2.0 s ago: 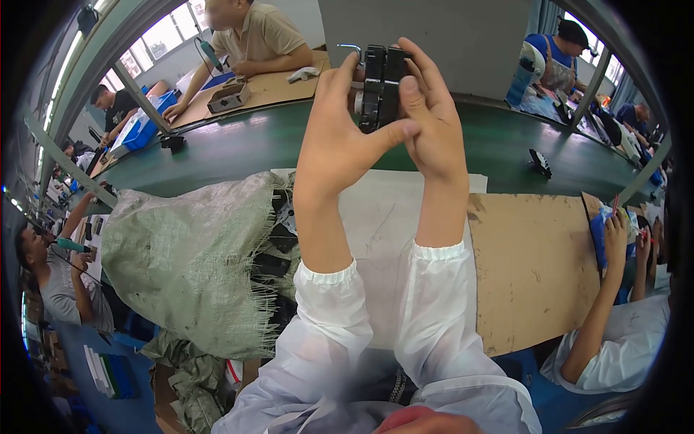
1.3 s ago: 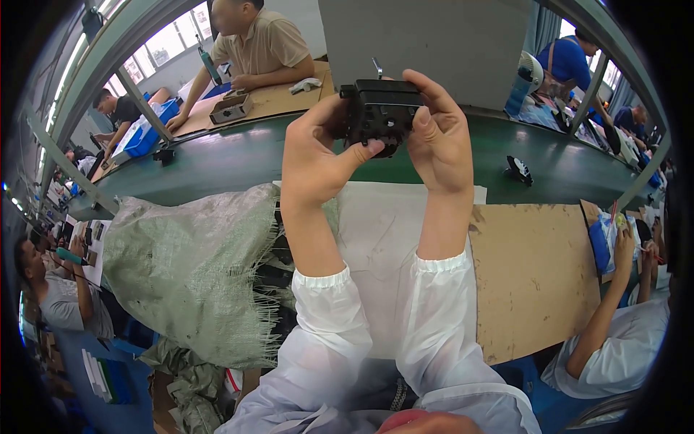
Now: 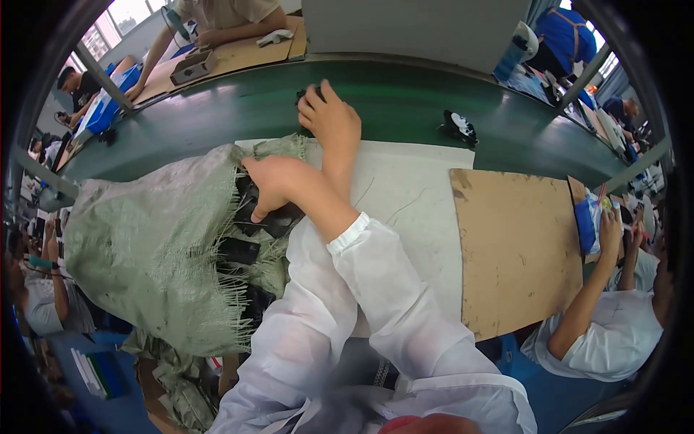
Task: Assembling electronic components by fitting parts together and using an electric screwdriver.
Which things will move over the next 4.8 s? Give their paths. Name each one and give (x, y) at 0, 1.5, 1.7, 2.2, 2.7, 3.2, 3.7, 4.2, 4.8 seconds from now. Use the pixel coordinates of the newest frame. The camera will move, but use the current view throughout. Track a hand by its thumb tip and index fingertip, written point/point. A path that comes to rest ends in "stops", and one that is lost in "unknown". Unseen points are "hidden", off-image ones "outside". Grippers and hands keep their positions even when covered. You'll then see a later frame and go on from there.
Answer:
black lock assembly with metal lever: (309, 100) (234, 103) hidden hidden hidden hidden hidden hidden hidden
black housing with white gears: (460, 127) (375, 86) (354, 73) (271, 73) (320, 74) (315, 72) (305, 70) (313, 72) (330, 71)
black plastic housing cover: (252, 197) (259, 164) (248, 115) (406, 59) (368, 66) (362, 64) (354, 60) (358, 59) (361, 64)
left hand: (343, 101)/(327, 90) (371, 68)/(370, 69) (338, 51)/(338, 53) (236, 36)/(256, 34) (272, 28)/(295, 33) (267, 30)/(289, 34) (259, 29)/(281, 32) (266, 30)/(286, 32) (286, 31)/(298, 39)
right hand: (260, 220)/(261, 177) (279, 181)/(271, 156) (266, 136)/(240, 92) (439, 68)/(418, 11) (380, 81)/(368, 14) (377, 74)/(371, 10) (365, 68)/(364, 9) (372, 67)/(368, 14) (370, 74)/(372, 19)

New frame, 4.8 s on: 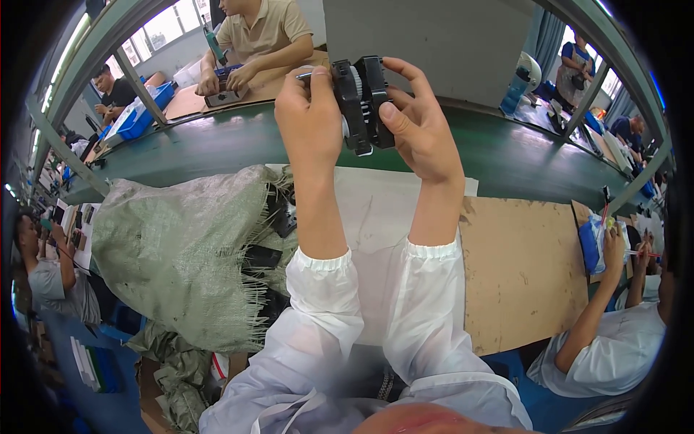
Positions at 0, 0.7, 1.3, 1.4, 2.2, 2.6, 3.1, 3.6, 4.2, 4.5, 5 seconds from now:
black housing with white gears: (351, 106) (294, 68) (272, 82) (264, 85) (332, 92) (342, 109) (343, 122) (343, 132) (342, 143) stops
black plastic housing cover: (375, 101) (318, 62) (289, 81) (280, 85) (345, 95) (354, 111) (349, 122) (346, 130) (343, 140) stops
black housing with white gears: hidden hidden (489, 175) (489, 175) (489, 175) (489, 175) (489, 175) (489, 175) (489, 175) (489, 175) (466, 171)
black plastic housing cover: hidden hidden hidden hidden (280, 213) (280, 213) (280, 213) (288, 217) (291, 191) (298, 180) (340, 120)
left hand: (319, 73)/(327, 79) (377, 101)/(360, 77) (375, 123)/(360, 82) (379, 127)/(366, 89) (404, 134)/(393, 95) (398, 137)/(389, 94) (374, 121)/(359, 113) (364, 130)/(348, 119) (431, 154)/(429, 151) (447, 174)/(446, 170) (427, 171)/(425, 164)
right hand: (381, 109)/(384, 64) (388, 89)/(407, 60) (418, 80)/(410, 66) (419, 83)/(404, 70) (453, 92)/(432, 67) (454, 103)/(431, 71) (371, 92)/(373, 78) (294, 206)/(292, 199) (292, 206)/(302, 190) (293, 202)/(311, 184) (299, 141)/(324, 126)

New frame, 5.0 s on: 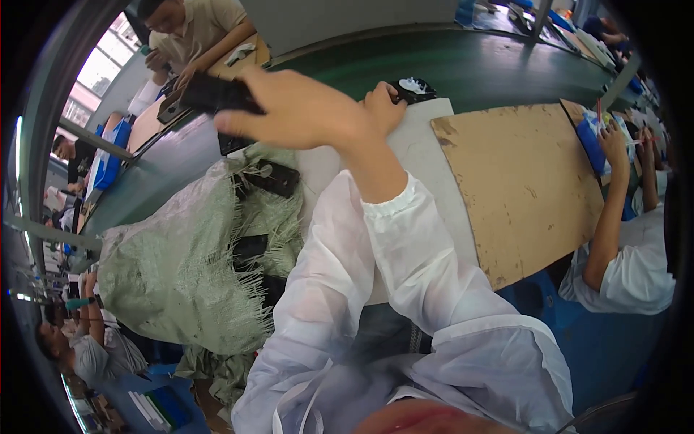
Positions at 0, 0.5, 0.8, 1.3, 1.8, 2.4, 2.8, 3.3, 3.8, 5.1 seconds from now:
black housing with white gears: (414, 89) (346, 66) (273, 53) (222, 96) (218, 98) (223, 90) (224, 88) (224, 87) (219, 90) (229, 39)
black plastic housing cover: (220, 95) (244, 5) outside (197, 70) (182, 90) (209, 74) (225, 67) (250, 63) (250, 65) (265, 40)
left hand: (396, 103)/(393, 97) (369, 82)/(364, 72) (297, 46)/(289, 39) (185, 69)/(177, 60) (180, 75)/(174, 70) (190, 68)/(183, 61) (201, 60)/(200, 50) (209, 63)/(209, 51) (215, 66)/(216, 55) (290, 65)/(255, 32)
right hand: (226, 127)/(254, 99) outside/(267, 8) outside (272, 54)/(256, 51) (262, 64)/(250, 66) (263, 40)/(268, 73) (278, 29)/(284, 74) (285, 31)/(291, 75) (283, 30)/(289, 80) outside

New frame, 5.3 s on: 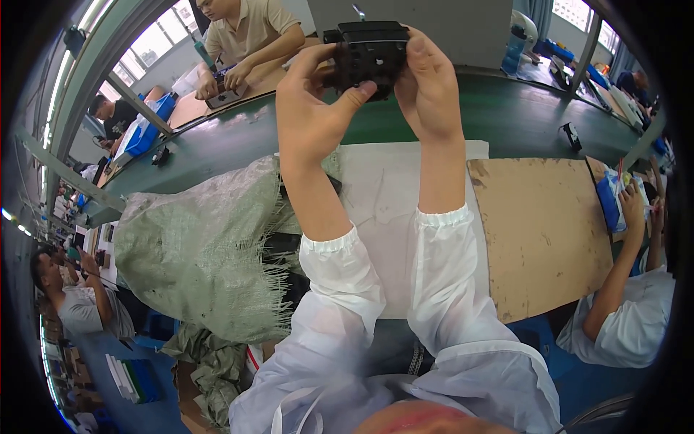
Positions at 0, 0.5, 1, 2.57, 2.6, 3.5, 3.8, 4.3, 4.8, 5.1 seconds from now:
black housing with white gears: (365, 56) (376, 62) (355, 106) (299, 128) stops
black plastic housing cover: (372, 63) (383, 67) (353, 100) (298, 124) stops
black plastic housing cover: hidden hidden (311, 185) (310, 88) (312, 83) (326, 67) (320, 79) (331, 78) (343, 89) (331, 88)
left hand: (370, 92)/(346, 54) (381, 96)/(363, 57) (357, 108)/(341, 106) (286, 100)/(295, 75) (286, 95)/(292, 71) (261, 72)/(261, 23) (252, 78)/(251, 28) (246, 75)/(237, 28) (247, 86)/(250, 30) (283, 68)/(304, 32)
right hand: (416, 40)/(384, 28) (430, 42)/(396, 29) (309, 157)/(315, 140) (302, 123)/(303, 90) (302, 115)/(305, 81) (315, 87)/(323, 78) (312, 98)/(319, 90) (323, 97)/(333, 100) (332, 112)/(341, 107) (316, 117)/(326, 98)

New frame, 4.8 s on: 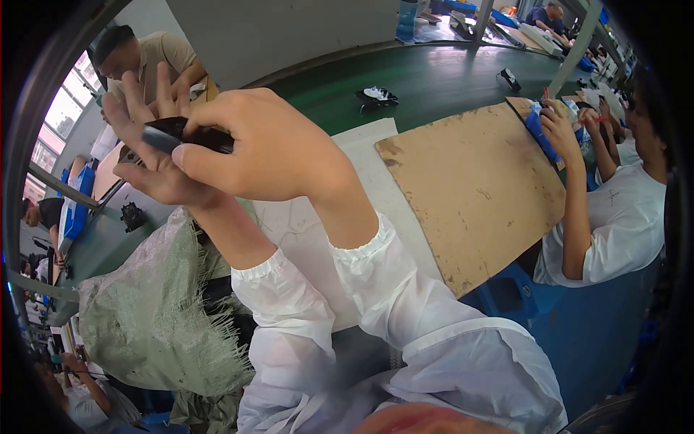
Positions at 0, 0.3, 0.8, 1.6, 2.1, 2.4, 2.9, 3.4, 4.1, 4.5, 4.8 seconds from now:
black housing with white gears: (377, 98) (377, 98) (377, 98) (320, 115) (239, 121) (133, 174) (66, 268) (58, 297) (89, 235) (121, 202) (138, 181)
black plastic housing cover: (186, 138) (174, 142) (175, 154) (206, 149) (255, 77) (264, 89) (246, 107) (229, 122) (224, 124) (222, 127) (223, 121)
left hand: (117, 162)/(111, 99) (156, 121)/(171, 73) (270, 114)/(273, 104) (267, 148)/(278, 131) (209, 99)/(215, 85) (165, 109)/(170, 100) (163, 100)/(178, 93) (170, 92)/(187, 95) (172, 92)/(189, 95) (175, 92)/(192, 97) (179, 90)/(196, 95)
right hand: (191, 161)/(206, 148) (177, 174)/(188, 144) (183, 181)/(192, 149) (218, 171)/(205, 104) (247, 104)/(259, 24) (257, 87)/(264, 17) (247, 79)/(250, 22) (231, 90)/(226, 34) (229, 91)/(221, 41) (229, 91)/(219, 47) (227, 88)/(215, 54)

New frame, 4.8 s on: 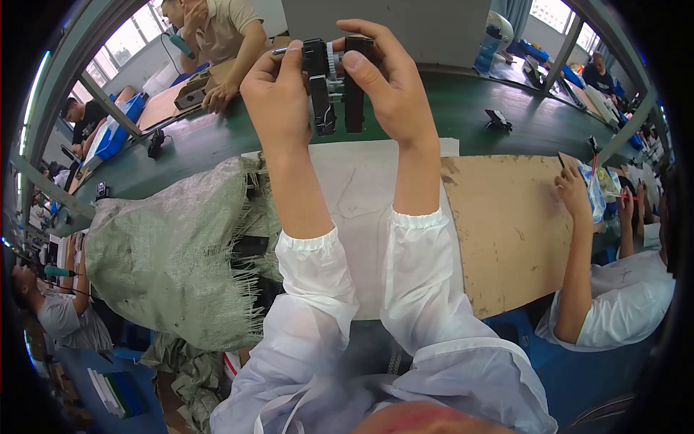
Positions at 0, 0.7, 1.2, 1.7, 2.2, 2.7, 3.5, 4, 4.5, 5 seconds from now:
black housing with white gears: (322, 86) (319, 84) (313, 79) (319, 68) (337, 69) (312, 86) (265, 138) (265, 138) hidden hidden
black plastic housing cover: (356, 85) (335, 81) (333, 78) (330, 69) (345, 74) (317, 82) (265, 133) (265, 133) hidden hidden
black housing with white gears: (498, 119) (498, 119) (498, 119) (498, 119) (498, 119) (498, 119) (498, 119) (345, 118) (296, 81) (251, 104)
black plastic housing cover: hidden (250, 246) (250, 246) (250, 246) (250, 246) (250, 246) (250, 246) (244, 238) (240, 144) (329, 33)
left hand: (293, 44)/(306, 55) (296, 49)/(300, 65) (297, 47)/(300, 55) (336, 86)/(319, 61) (335, 90)/(316, 57) (319, 90)/(300, 78) (340, 129)/(333, 124) (334, 114)/(332, 111) (279, 83)/(279, 81) (223, 78)/(234, 81)
right hand: (347, 60)/(341, 26) (346, 46)/(323, 42) (340, 46)/(321, 38) (362, 33)/(350, 12) (361, 49)/(351, 36) (348, 61)/(343, 51) (318, 69)/(306, 68) (259, 242)/(260, 231) (268, 155)/(250, 132) (351, 47)/(335, 36)

